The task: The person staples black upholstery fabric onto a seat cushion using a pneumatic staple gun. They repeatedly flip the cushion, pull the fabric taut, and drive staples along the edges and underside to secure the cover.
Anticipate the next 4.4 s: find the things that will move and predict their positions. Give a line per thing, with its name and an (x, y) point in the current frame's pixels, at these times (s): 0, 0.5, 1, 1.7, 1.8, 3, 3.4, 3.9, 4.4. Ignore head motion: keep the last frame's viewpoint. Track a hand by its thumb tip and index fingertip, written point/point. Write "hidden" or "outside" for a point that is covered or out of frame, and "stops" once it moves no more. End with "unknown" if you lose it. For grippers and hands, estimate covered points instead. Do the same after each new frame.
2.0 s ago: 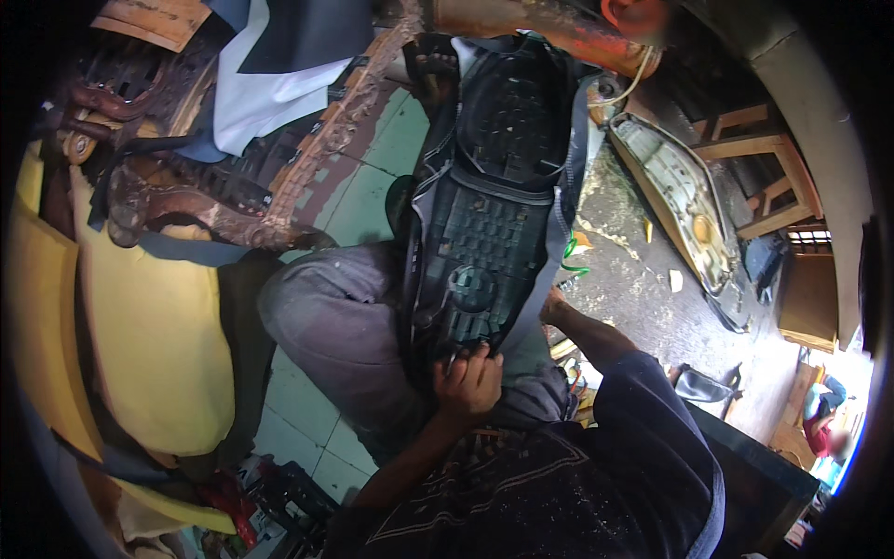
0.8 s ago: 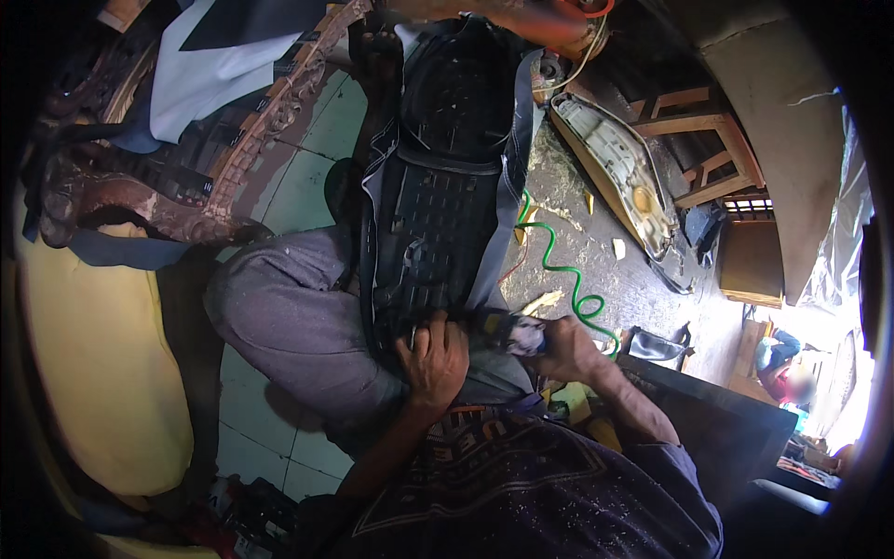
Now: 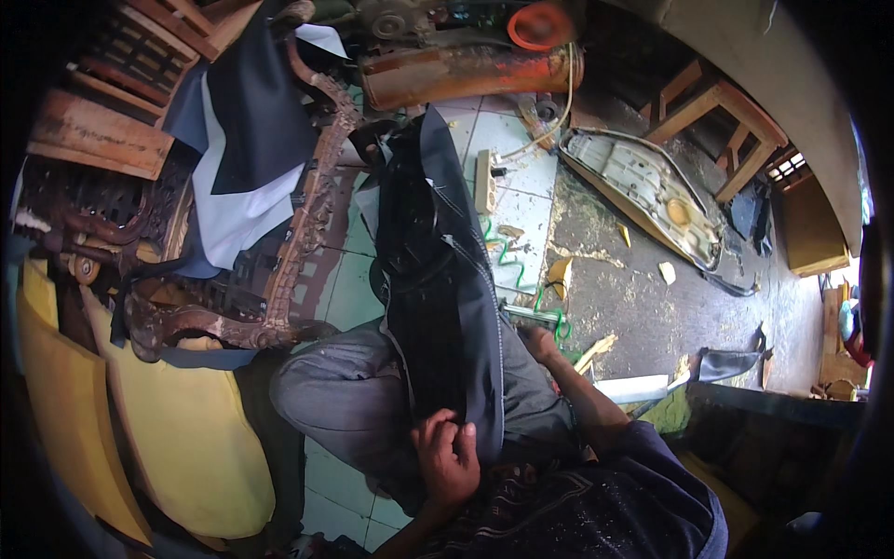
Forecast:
motorcycle seat with black cover: (437, 279) (448, 280) (443, 275) (456, 277) (457, 277) (455, 284) (464, 286) stops
blue pneumatic staple gun: (528, 319) (540, 310) (540, 310) (540, 310) (540, 310) (563, 319) (622, 319) (631, 301) (637, 219)
left hand: (468, 428)/(460, 435) (447, 447)/(452, 414) (435, 291)/(442, 302) (443, 268)/(445, 298) (442, 272)/(445, 303) (515, 267)/(505, 287) (527, 267)/(517, 284) stops
right hand: (509, 334)/(514, 315) (471, 288)/(501, 249) (471, 297)/(474, 263) (489, 322)/(493, 298) (488, 336)/(496, 313) (553, 342)/(541, 320) (624, 326)/(619, 309) (628, 297)/(619, 295) (645, 234)/(639, 207)

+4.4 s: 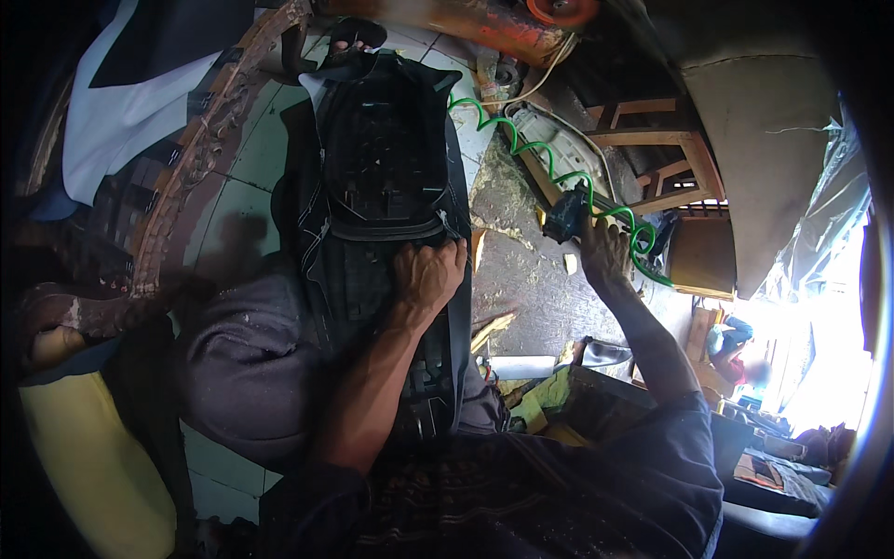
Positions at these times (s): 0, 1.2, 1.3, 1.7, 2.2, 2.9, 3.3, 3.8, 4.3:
blue pneumatic staple gun: (571, 215) (495, 285) (488, 300) (506, 260) (488, 260) (486, 244) (497, 231) (498, 210) (495, 215)
right hand: (587, 238)/(589, 211) (506, 308)/(508, 299) (505, 314)/(507, 305) (518, 287)/(525, 270) (505, 279)/(511, 268) (495, 263)/(512, 255) (505, 251)/(520, 238) (509, 236)/(520, 226) (505, 242)/(518, 227)

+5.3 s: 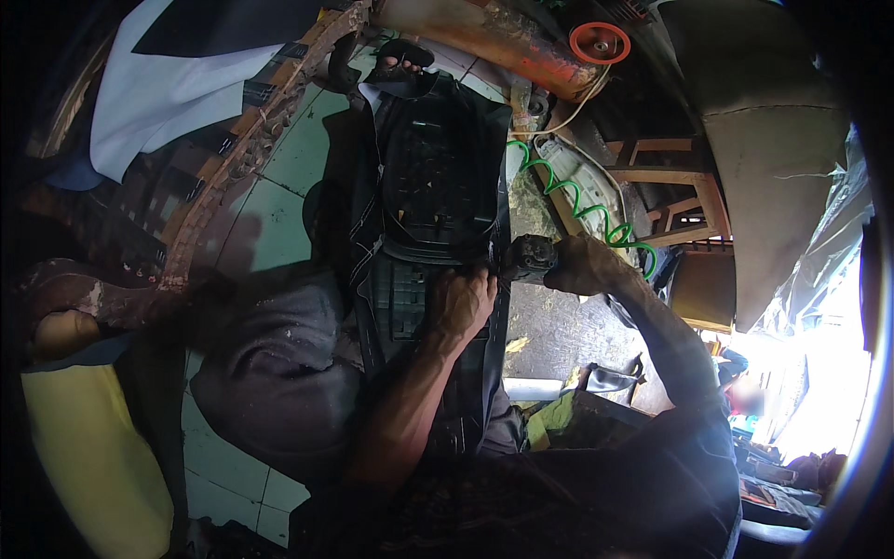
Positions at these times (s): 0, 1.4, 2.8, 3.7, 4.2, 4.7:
motorcycle seat with black cover: (432, 263) (422, 268) (351, 378) (475, 381) (430, 382) (439, 379)
blue pneumatic staple gun: (531, 259) (540, 271) (561, 347) stops
left hand: (491, 281)/(482, 278) (475, 276)/(462, 278) (271, 554)/(249, 511) (556, 222)/(489, 274) (417, 224)/(387, 271) (425, 318)/(378, 341)
right hand: (548, 277)/(555, 267) (528, 294)/(531, 282) (488, 194)/(455, 148) (560, 216)/(517, 219) (522, 218)/(488, 232) (408, 554)/(360, 511)

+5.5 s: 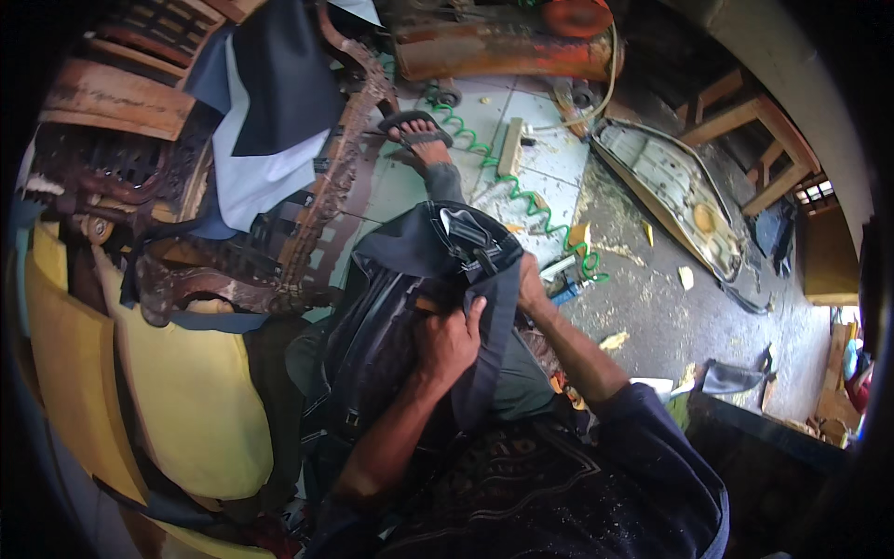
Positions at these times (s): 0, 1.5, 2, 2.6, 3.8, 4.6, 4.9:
motorcycle seat with black cover: (412, 335) (437, 339) (437, 341) (437, 339) (438, 338) (425, 330) (421, 328)
blue pneumatic staple gun: (562, 284) (557, 353) (552, 348) (566, 334) (579, 307) (614, 286) (547, 320)
left hand: (484, 303)/(464, 314) (524, 287)/(508, 310) (523, 288)/(507, 311) (523, 289)/(507, 310) (523, 288)/(508, 311) (521, 315)/(524, 302) (506, 286)/(486, 278)
right hand: (491, 265)/(487, 248) (564, 373)/(574, 350) (564, 363)/(571, 336) (568, 356)/(580, 339) (577, 324)/(588, 309) (593, 303)/(597, 300) (547, 325)/(553, 307)

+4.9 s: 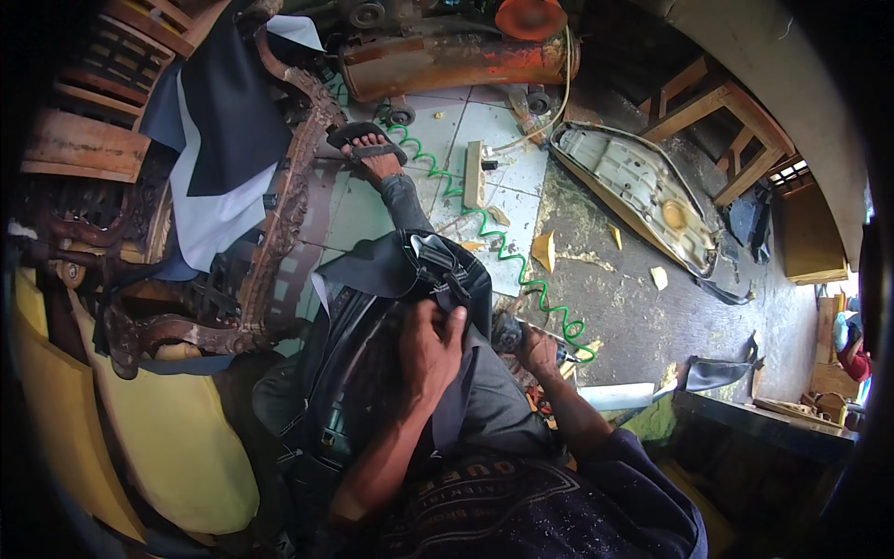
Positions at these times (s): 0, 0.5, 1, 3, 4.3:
blue pneumatic staple gun: (517, 335) (511, 333) (514, 349) (632, 327) (516, 297)
left hand: (460, 314)/(440, 307) (472, 303)/(447, 279) (448, 329)/(427, 317) (478, 331)/(468, 325) (480, 327)/(471, 314)
right hand: (517, 341)/(522, 322) (517, 318)/(514, 300) (482, 305)/(472, 289) (613, 343)/(617, 336) (540, 297)/(503, 280)

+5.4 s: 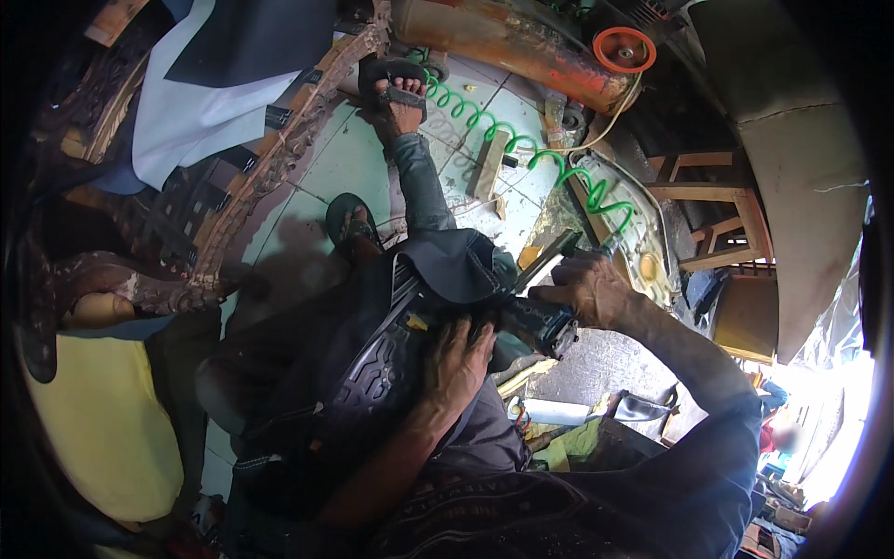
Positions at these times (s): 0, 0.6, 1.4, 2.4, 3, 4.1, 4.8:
motorcycle seat with black cover: (374, 366) (370, 362) (378, 368) (403, 380) (387, 374) (380, 370) (367, 369)
blue pneumatic staple gun: (539, 313) (533, 312) (606, 319) (522, 349) (531, 326) (530, 348) (555, 348)
left hand: (491, 338)/(486, 323) (483, 337)/(479, 320) (485, 346)/(481, 319) (527, 335)/(510, 324) (513, 340)/(495, 322) (486, 345)/(487, 339) (466, 319)/(462, 313)
right hand: (552, 313)/(533, 293) (542, 302)/(525, 293) (583, 326)/(591, 311) (518, 366)/(532, 343) (519, 343)/(528, 331) (546, 354)/(532, 324) (558, 368)/(563, 328)

